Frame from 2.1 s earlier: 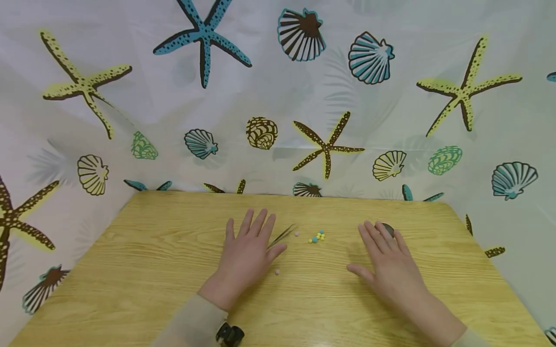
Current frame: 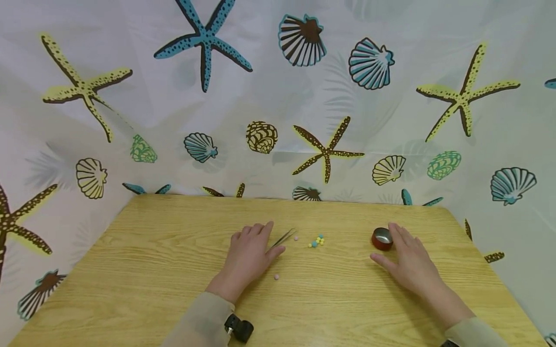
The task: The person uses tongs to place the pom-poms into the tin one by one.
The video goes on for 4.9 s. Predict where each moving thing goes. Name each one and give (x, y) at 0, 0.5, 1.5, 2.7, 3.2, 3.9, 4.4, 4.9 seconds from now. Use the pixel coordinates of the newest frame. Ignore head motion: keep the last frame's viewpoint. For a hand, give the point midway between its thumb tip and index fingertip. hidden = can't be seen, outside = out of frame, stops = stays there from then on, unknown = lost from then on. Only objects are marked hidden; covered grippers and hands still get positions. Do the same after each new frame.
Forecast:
small round red tin: (382, 238) (382, 238) (383, 238) (375, 241) (362, 249) (346, 256) stops
left hand: (264, 228) (264, 230) (265, 235) (264, 235) (263, 235) (261, 233) (260, 237) (258, 238)
right hand: (355, 231) (357, 231) (358, 229) (348, 233) (336, 240) (321, 246) stops

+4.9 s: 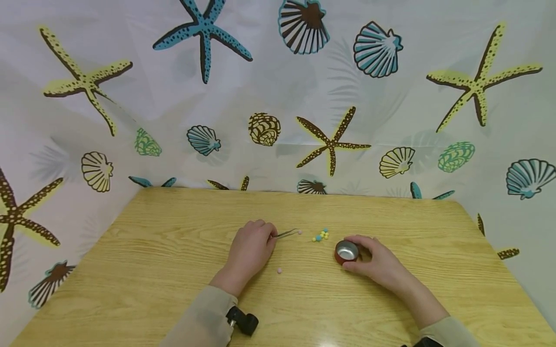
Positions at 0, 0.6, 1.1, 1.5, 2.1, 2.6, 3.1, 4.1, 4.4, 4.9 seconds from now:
metal tweezers: (283, 234) (283, 234) (283, 232) (293, 232) (319, 241) (325, 248) (319, 247) (263, 259) (258, 266) (260, 269)
pink pom-pom: (299, 231) (299, 231) (299, 229) (310, 227) (336, 238) (343, 246) hidden hidden hidden hidden
left hand: (261, 232) (262, 232) (262, 229) (271, 228) (293, 237) (299, 241) (292, 241) (243, 254) (238, 259) (239, 263)

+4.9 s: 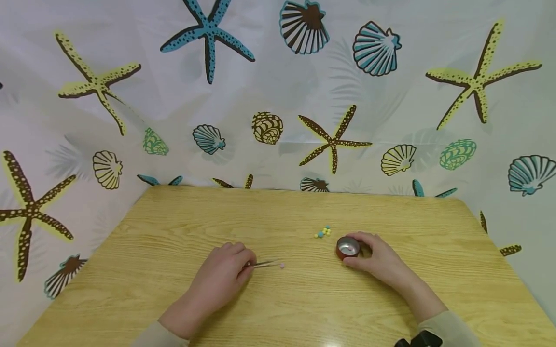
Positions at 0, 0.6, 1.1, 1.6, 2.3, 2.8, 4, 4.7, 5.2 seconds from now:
metal tweezers: (262, 264) (261, 266) (262, 261) (283, 245) (319, 235) (328, 243) (307, 231) stops
pink pom-pom: (282, 265) (280, 264) (281, 260) (301, 242) (337, 235) (347, 243) hidden hidden hidden
left hand: (243, 258) (241, 260) (243, 255) (261, 241) (294, 231) (303, 235) (284, 227) stops

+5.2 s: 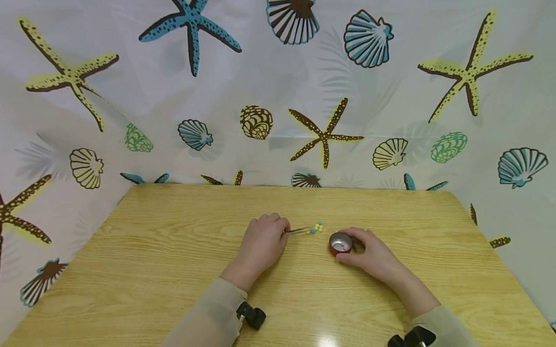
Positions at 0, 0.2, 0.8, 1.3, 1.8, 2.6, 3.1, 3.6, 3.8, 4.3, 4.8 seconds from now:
metal tweezers: (296, 230) (296, 229) (297, 224) (316, 228) (322, 238) (317, 239) (311, 234) (294, 228) stops
blue pom-pom: (312, 230) (312, 229) (315, 222) (334, 226) (340, 238) (338, 241) hidden hidden hidden hidden hidden
left hand: (274, 227) (273, 226) (275, 222) (290, 225) (295, 233) (290, 234) (285, 230) (271, 225) stops

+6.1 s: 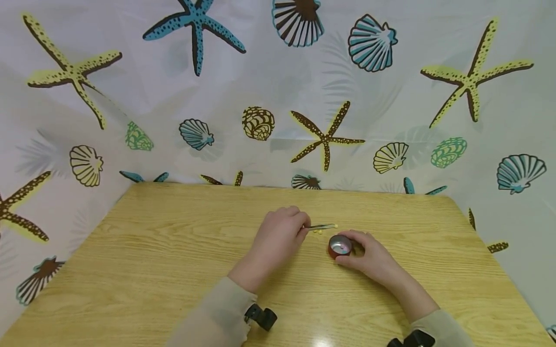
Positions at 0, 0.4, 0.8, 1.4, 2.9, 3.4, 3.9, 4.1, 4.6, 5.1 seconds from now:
metal tweezers: (317, 227) (321, 238) (320, 240) (314, 228) (305, 225) (305, 225) (304, 225) (304, 225) (302, 223) (307, 220)
yellow pom-pom: (335, 226) (339, 238) (338, 243) stops
left hand: (291, 224) (294, 233) (293, 235) (288, 224) (282, 222) (281, 222) (281, 222) (280, 222) (280, 220) (283, 218)

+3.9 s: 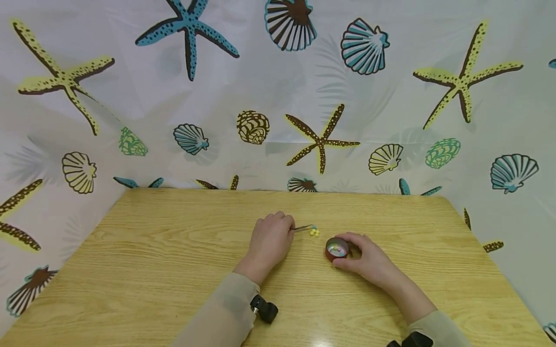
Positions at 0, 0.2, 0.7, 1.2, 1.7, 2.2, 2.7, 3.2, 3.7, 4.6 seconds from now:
metal tweezers: (301, 228) (300, 228) (298, 226) (303, 223) (316, 233) (320, 243) (315, 237) (298, 232) stops
small blue pom-pom: (314, 227) (313, 226) (312, 225) (318, 220) (333, 232) (337, 243) hidden hidden hidden hidden
left hand: (277, 225) (277, 225) (276, 223) (279, 221) (291, 229) (294, 237) (289, 232) (275, 228) stops

